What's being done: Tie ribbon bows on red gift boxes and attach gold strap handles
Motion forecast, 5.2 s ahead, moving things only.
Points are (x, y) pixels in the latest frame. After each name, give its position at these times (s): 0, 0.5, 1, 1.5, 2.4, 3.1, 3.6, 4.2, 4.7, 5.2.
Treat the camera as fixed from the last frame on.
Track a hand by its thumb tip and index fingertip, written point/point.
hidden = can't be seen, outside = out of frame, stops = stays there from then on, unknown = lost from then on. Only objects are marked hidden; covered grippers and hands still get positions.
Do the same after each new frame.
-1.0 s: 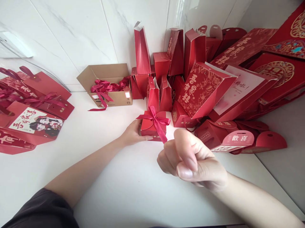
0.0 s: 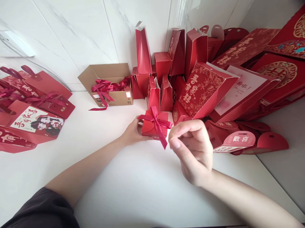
red gift box with ribbon bow: hidden (161, 122) (152, 124) (149, 120) (147, 117) (99, 116) (91, 121) (90, 120) (63, 116) (60, 117)
right hand: (173, 141)/(178, 137) (177, 116)/(177, 108) (169, 117)/(167, 115) (170, 116)/(160, 117) (174, 115)/(163, 117) (158, 126)/(158, 129) (158, 127)/(157, 131) (157, 126)/(157, 129) (157, 126)/(157, 130) (155, 127)/(155, 133)

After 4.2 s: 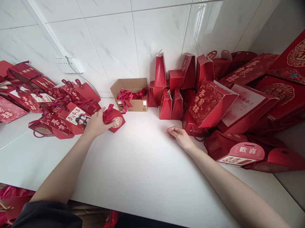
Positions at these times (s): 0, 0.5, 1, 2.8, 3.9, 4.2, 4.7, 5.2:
red gift box with ribbon bow: (114, 119) (99, 114) stops
red gift box with gold cord handles: (293, 60) (293, 60) (293, 60) hidden (162, 139) (163, 139) (158, 137) (159, 138)
left hand: (115, 122)/(104, 107) (106, 117)/(94, 103) (145, 119)/(141, 110) (148, 118)/(147, 112) (154, 128)/(160, 121) (160, 148)/(164, 125) (150, 140)/(151, 129) (149, 132)/(147, 128)

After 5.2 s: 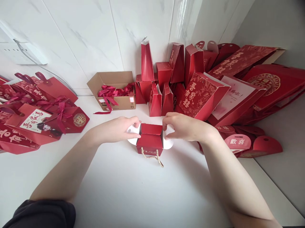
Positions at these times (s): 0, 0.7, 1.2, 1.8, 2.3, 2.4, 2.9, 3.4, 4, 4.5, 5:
red gift box with gold cord handles: (150, 140) (149, 139) (146, 141) (139, 120) (141, 122) (141, 123) (142, 126) (144, 129) (144, 130) (144, 134) (146, 141)
left hand: (139, 135)/(136, 130) (142, 133)/(145, 126) (138, 126)/(124, 125) (126, 106)/(118, 117) (129, 108)/(123, 116) (130, 108)/(123, 117) (133, 112)/(125, 121) (135, 116)/(127, 125) (136, 117)/(125, 126) (140, 132)/(131, 131) (134, 154)/(143, 136)
right hand: (168, 137)/(166, 134) (167, 135)/(163, 133) (155, 139)/(152, 135) (157, 133)/(157, 135) (158, 138)/(158, 138) (158, 139)/(158, 138) (159, 142)/(158, 140) (160, 145)/(159, 143) (158, 142)/(160, 144) (158, 128)/(156, 128) (156, 131)/(155, 120)

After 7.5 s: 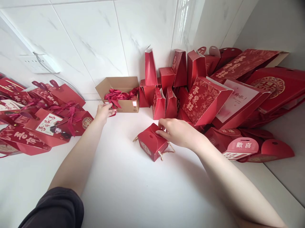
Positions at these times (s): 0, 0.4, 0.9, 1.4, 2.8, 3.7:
crimson satin ribbon: hidden (115, 107) (109, 114) (131, 123) (160, 144) (162, 142)
right hand: (160, 131)/(163, 131) (160, 131)/(163, 131) (159, 124)/(159, 124) (148, 144)/(136, 127) (160, 133)/(171, 139) (166, 128)/(181, 135)

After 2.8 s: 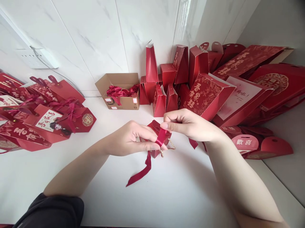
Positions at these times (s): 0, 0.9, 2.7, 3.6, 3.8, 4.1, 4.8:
red gift box with gold cord handles: (156, 138) (156, 138) (156, 138) (155, 143) (154, 142) (152, 149) (152, 149)
crimson satin ribbon: (161, 139) (163, 138) (154, 140) (190, 127) (179, 133) (165, 142) (187, 141)
left hand: (159, 149)/(167, 151) (169, 147)/(169, 145) (109, 180)/(121, 169) (146, 151)/(161, 129) (155, 146)/(165, 127) (168, 139)/(167, 137) (174, 186)/(172, 182)
right hand: (162, 129)/(172, 135) (168, 124)/(182, 131) (196, 115)/(192, 118) (209, 130)/(197, 127) unknown

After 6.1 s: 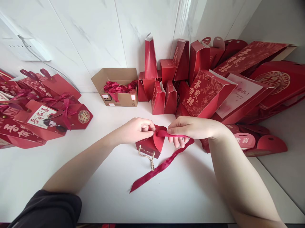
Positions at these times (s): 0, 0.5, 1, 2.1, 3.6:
crimson satin ribbon: (181, 149) (181, 149) (181, 151) (169, 152) (166, 145)
left hand: (155, 134)/(154, 136) (154, 135)/(154, 135) (154, 133)/(154, 136) (144, 126)/(143, 129) (125, 99)/(123, 102)
right hand: (168, 133)/(172, 145) (169, 135)/(175, 145) (166, 128)/(169, 135) (159, 115)/(162, 124) (166, 142)/(171, 138)

